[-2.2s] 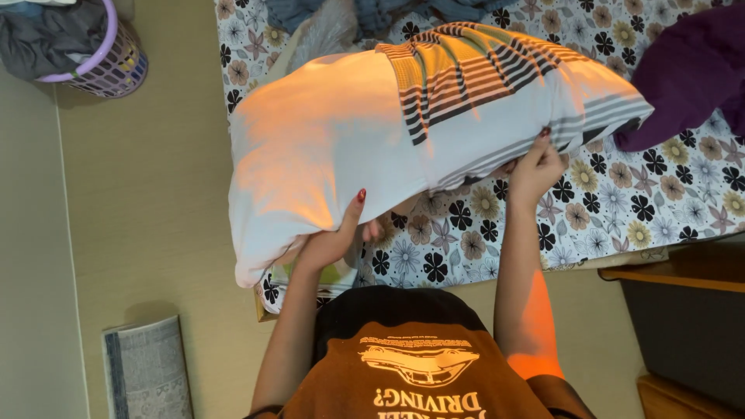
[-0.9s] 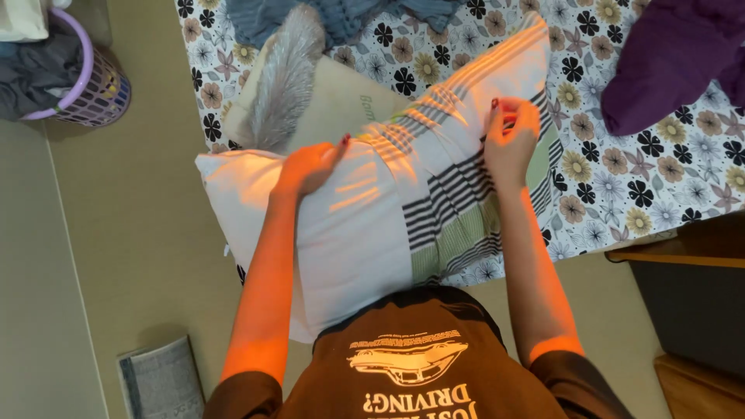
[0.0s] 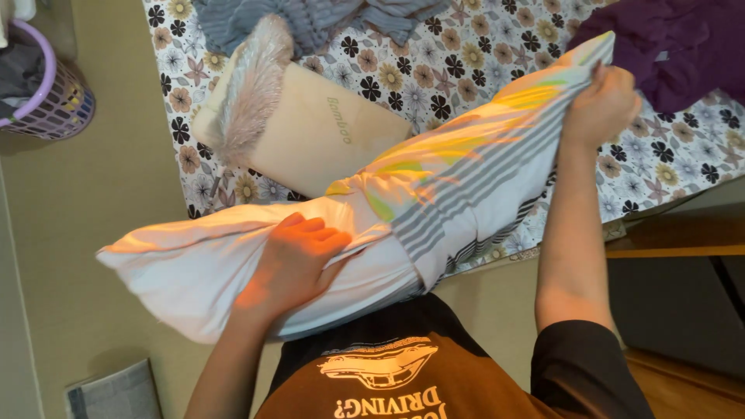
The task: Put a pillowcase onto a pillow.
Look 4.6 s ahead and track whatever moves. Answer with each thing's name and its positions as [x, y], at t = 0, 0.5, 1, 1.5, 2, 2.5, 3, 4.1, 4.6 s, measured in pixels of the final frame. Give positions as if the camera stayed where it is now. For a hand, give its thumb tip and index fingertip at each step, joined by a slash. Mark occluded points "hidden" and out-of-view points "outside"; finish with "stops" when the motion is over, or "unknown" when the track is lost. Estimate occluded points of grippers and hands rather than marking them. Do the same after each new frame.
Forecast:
white pillow: [367, 239] [343, 228] [325, 184] [311, 177] [293, 156] [310, 146] [312, 176] [310, 173] [307, 170]
striped and patterned pillowcase: [483, 180] [454, 180] [413, 161] [403, 154] [364, 129] [375, 141] [383, 168] [400, 163] [394, 156]
left hand: [347, 257]/[346, 245] [268, 201]/[266, 195] [347, 264]/[343, 252] [328, 263]/[336, 267] [246, 215]/[263, 246] [179, 201]/[206, 234] [254, 273]/[255, 284] [296, 130]/[285, 144] [292, 202]/[269, 192]
right hand: [605, 71]/[598, 69] [592, 70]/[586, 75] [485, 209]/[484, 218] [462, 211]/[451, 224] [453, 171]/[438, 194] [566, 167]/[546, 172] [519, 161]/[512, 179] [404, 116]/[409, 127] [394, 180]/[412, 182]

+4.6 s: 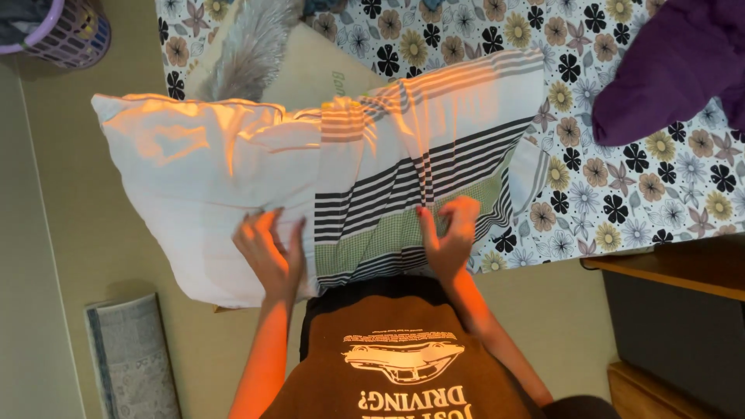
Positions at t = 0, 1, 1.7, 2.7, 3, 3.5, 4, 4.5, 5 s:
white pillow: [320, 192] [309, 228] [326, 222] [306, 219] [294, 201] [276, 198] [275, 197] [302, 218] [298, 214]
striped and patterned pillowcase: [425, 175] [419, 192] [446, 198] [418, 200] [415, 187] [410, 185] [424, 179] [411, 198] [400, 198]
left hand: [300, 223]/[275, 212] [249, 200]/[240, 203] [224, 289]/[215, 287] [266, 288]/[285, 303] [260, 271]/[281, 290] [239, 252]/[251, 287] [199, 248]/[210, 263] [237, 236]/[231, 244] [291, 128]/[280, 140]
right hand: [420, 210]/[440, 215] [461, 196]/[467, 208] [447, 275]/[422, 284] [511, 272]/[489, 290] [408, 263]/[424, 276] [440, 236]/[438, 249] [523, 212]/[515, 222] [494, 215]/[494, 208] [441, 111]/[466, 113]

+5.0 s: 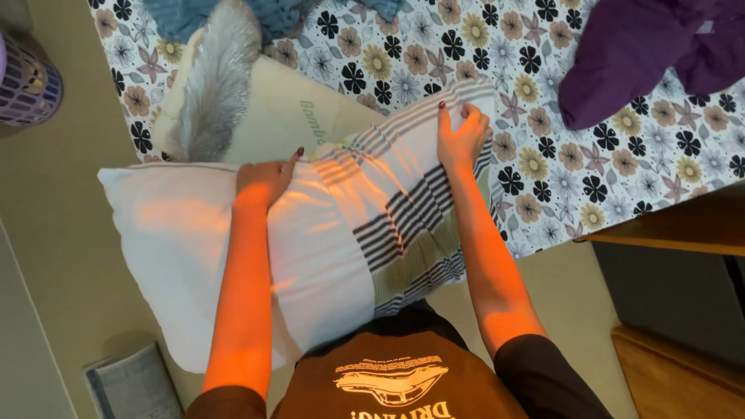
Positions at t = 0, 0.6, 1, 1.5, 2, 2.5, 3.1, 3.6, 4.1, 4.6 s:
white pillow: [314, 239] [311, 260] [293, 252] [283, 274] [282, 300] [306, 326] [298, 330] [277, 273] [261, 255] [259, 219]
striped and patterned pillowcase: [413, 204] [426, 207] [474, 151] [465, 186] [460, 210] [490, 219] [509, 210] [480, 187] [475, 170] [463, 153]
left hand: [294, 152]/[282, 165] [300, 198]/[287, 213] [287, 231]/[247, 251] [289, 248]/[271, 253] [370, 280]/[340, 284] [398, 346]/[374, 352] [339, 330]/[341, 319] [303, 229]/[268, 208] [316, 204]/[273, 220] [259, 137]/[236, 130]
right hand: [442, 109]/[466, 107] [482, 100]/[486, 111] [629, 79]/[622, 113] [603, 152]/[591, 167] [502, 177]/[502, 203] [596, 188]/[581, 216] [600, 170]/[589, 191] [484, 206]/[484, 216] [505, 190]/[492, 205] [496, 153]/[490, 167]

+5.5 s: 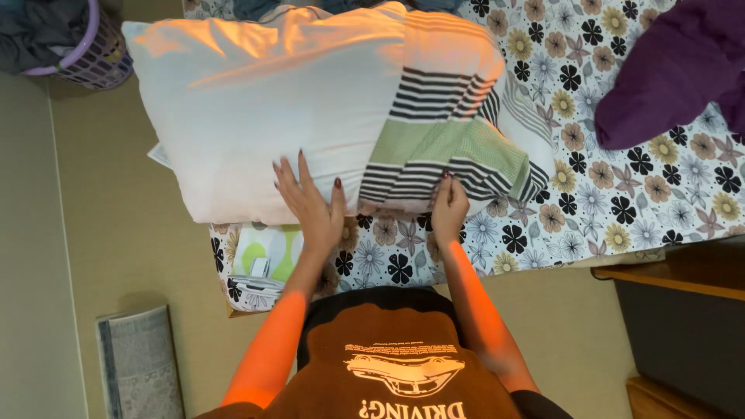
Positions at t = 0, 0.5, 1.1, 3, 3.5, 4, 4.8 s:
white pillow: [320, 122] [323, 128] [331, 109] [342, 180] stops
striped and patterned pillowcase: [454, 122] [460, 131] [475, 114] outside [490, 285] [508, 312] [570, 201]
left hand: [340, 184]/[301, 155] [308, 218]/[327, 227] [283, 162]/[293, 199] [376, 174]/[362, 133] [498, 233]/[495, 204] [493, 290]/[494, 252] outside
right hand: [447, 180]/[438, 192] [459, 212]/[437, 225] [539, 184]/[530, 191] outside [440, 350]/[447, 304] [454, 408]/outside outside

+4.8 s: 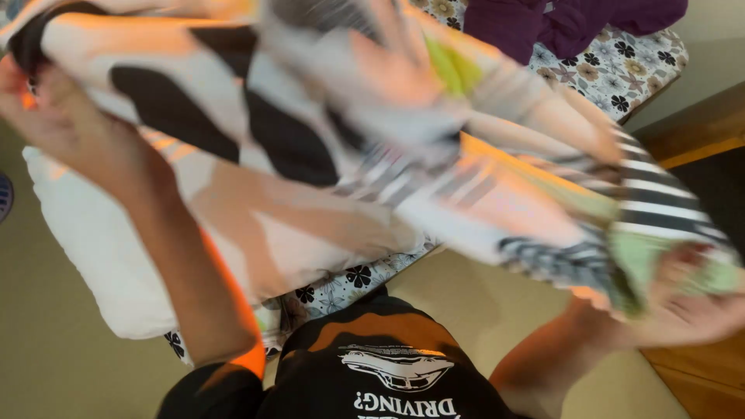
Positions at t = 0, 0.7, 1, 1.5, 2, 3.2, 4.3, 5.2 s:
striped and patterned pillowcase: [384, 140] [276, 179] [270, 192] [238, 212] [273, 214] [304, 219] [307, 157] [319, 169]
left hand: [81, 76]/[54, 58] [271, 227]/[210, 206] [259, 276]/[236, 264] [146, 290]/[126, 286] [245, 358]/[244, 315] [229, 281]/[230, 267] [150, 181]/[187, 180] [207, 219]/[223, 235]
right hand: [646, 249]/[660, 251] [366, 208]/[387, 174] [355, 192]/[364, 172] [369, 217]/[377, 181] [351, 218]/[346, 201] [439, 214]/[426, 206] [461, 139]/[462, 131] [437, 209]/[435, 206]

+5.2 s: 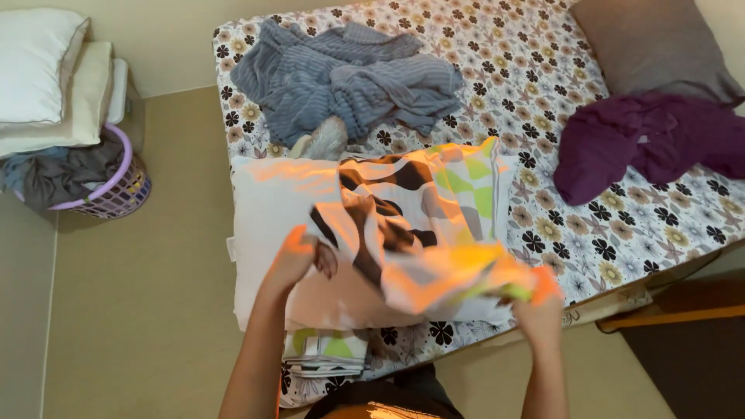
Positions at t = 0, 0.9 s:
striped and patterned pillowcase: [419, 227] [403, 236]
left hand: [317, 244]/[325, 261] [272, 286]/[283, 260]
right hand: [514, 286]/[512, 283] [472, 316]/[479, 299]

